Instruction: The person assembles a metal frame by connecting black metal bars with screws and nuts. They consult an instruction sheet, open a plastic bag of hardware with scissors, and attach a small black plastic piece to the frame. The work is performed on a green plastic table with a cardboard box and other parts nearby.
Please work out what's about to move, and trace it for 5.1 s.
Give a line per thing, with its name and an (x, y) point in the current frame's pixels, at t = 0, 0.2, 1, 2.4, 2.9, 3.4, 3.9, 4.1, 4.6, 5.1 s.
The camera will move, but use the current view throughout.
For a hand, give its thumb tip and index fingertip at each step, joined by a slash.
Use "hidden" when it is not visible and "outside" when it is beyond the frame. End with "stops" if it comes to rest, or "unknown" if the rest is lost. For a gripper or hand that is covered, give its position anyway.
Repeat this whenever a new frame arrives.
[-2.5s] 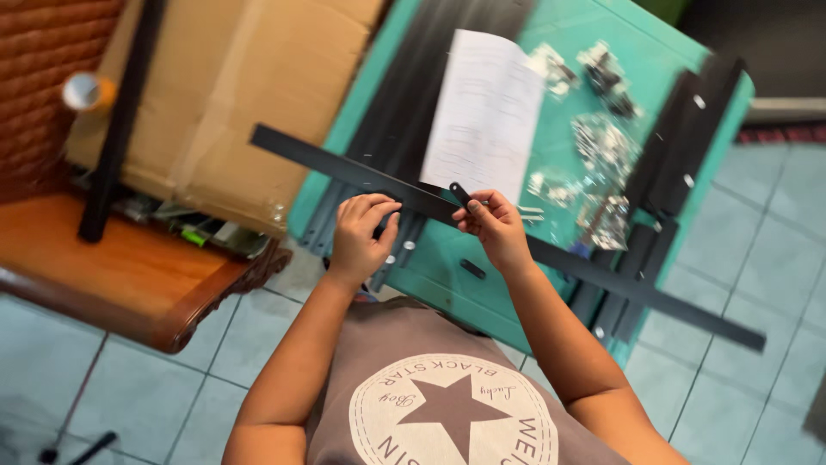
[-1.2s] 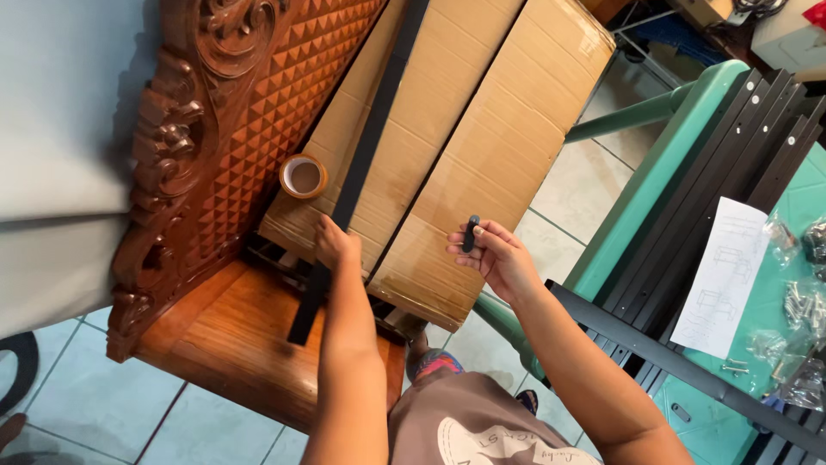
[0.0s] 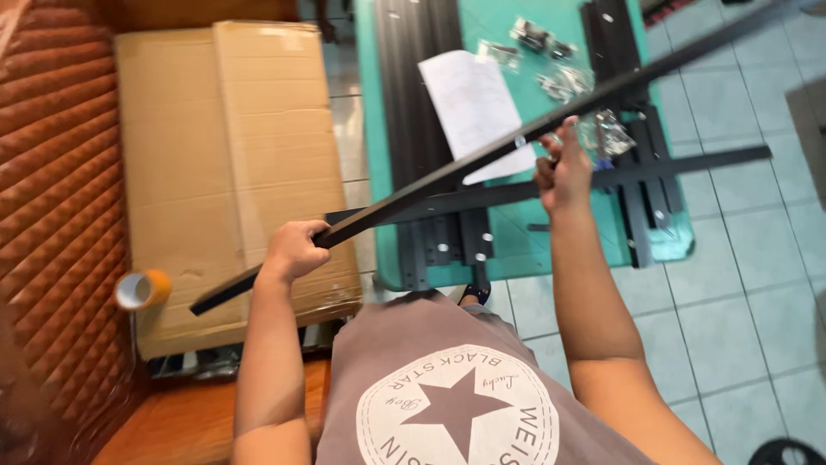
long narrow black metal bar: (503, 146) (563, 174) (548, 158) (500, 165) (503, 161) (507, 156) (509, 154) (510, 151) (527, 132) (524, 131)
small flat black connector piece: hidden hidden hidden (584, 189) (582, 180) (572, 178) (575, 173) (570, 174) (556, 183) (556, 178)
left hand: (322, 251)/(330, 230) (357, 234)/(364, 214) (539, 192)/(533, 174) (536, 196)/(531, 187) (522, 193)/(518, 182) (521, 191)/(521, 176) (515, 189)/(516, 173) (518, 189)/(520, 172) (550, 185)/(555, 170) (547, 174)/(545, 171)
right hand: (570, 123)/(552, 130) (626, 142)/(606, 157) (575, 167)/(566, 182) (587, 188)/(577, 181) (590, 180)/(580, 176) (581, 175)/(574, 171) (589, 166)/(583, 163) (587, 169)/(579, 166) (565, 184)/(558, 184) (569, 184)/(563, 183)

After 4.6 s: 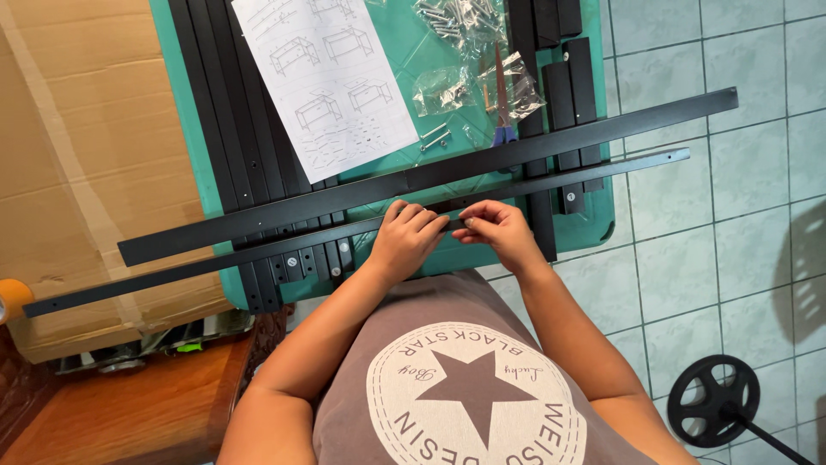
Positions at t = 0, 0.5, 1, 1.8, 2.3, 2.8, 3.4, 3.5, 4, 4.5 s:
small flat black connector piece: (454, 225) (454, 217) (481, 198) (466, 203) (464, 203) (452, 210) stops
left hand: (442, 234)/(446, 218) (437, 222)/(433, 220) (412, 225)/(415, 206) (430, 223)/(434, 200) (434, 221)/(435, 203) stops
right hand: (470, 219)/(463, 215) (476, 216)/(471, 211) (500, 197)/(497, 190) (487, 199)/(482, 194) (483, 199)/(478, 188) (467, 213)/(469, 205) (470, 208)/(470, 194) (470, 211)/(469, 192) stops

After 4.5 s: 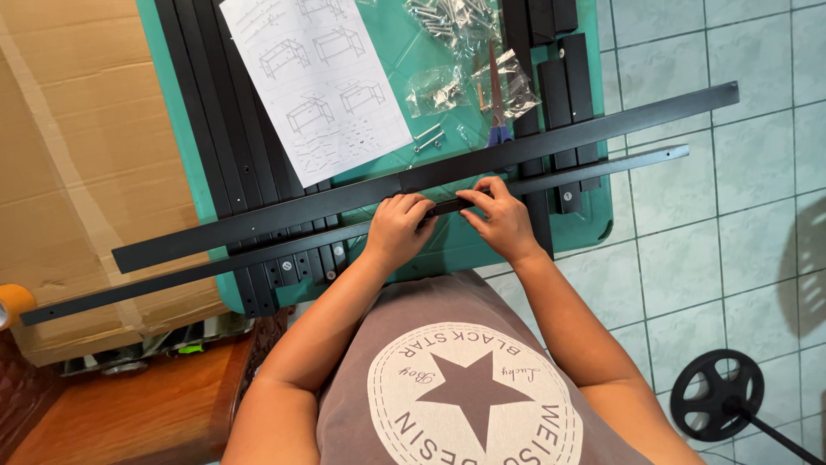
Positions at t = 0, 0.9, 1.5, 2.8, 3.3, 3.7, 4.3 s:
long narrow black metal bar: (368, 227) (365, 228) (363, 228) (367, 228) (374, 224) (417, 211) (420, 206)
small flat black connector piece: (448, 207) (448, 207) (452, 206) (460, 207) (467, 202) (512, 190) (513, 181)
left hand: (434, 219)/(431, 206) (435, 220)/(438, 202) (444, 224)/(444, 197) (450, 222)/(437, 208) (456, 217)/(445, 205) (500, 202)/(488, 192) (495, 195)/(500, 171)
right hand: (462, 213)/(460, 193) (460, 212)/(457, 197) (460, 212)/(457, 197) (462, 214)/(474, 202) (466, 211)/(484, 195) (517, 198)/(522, 178) (521, 192)/(529, 171)

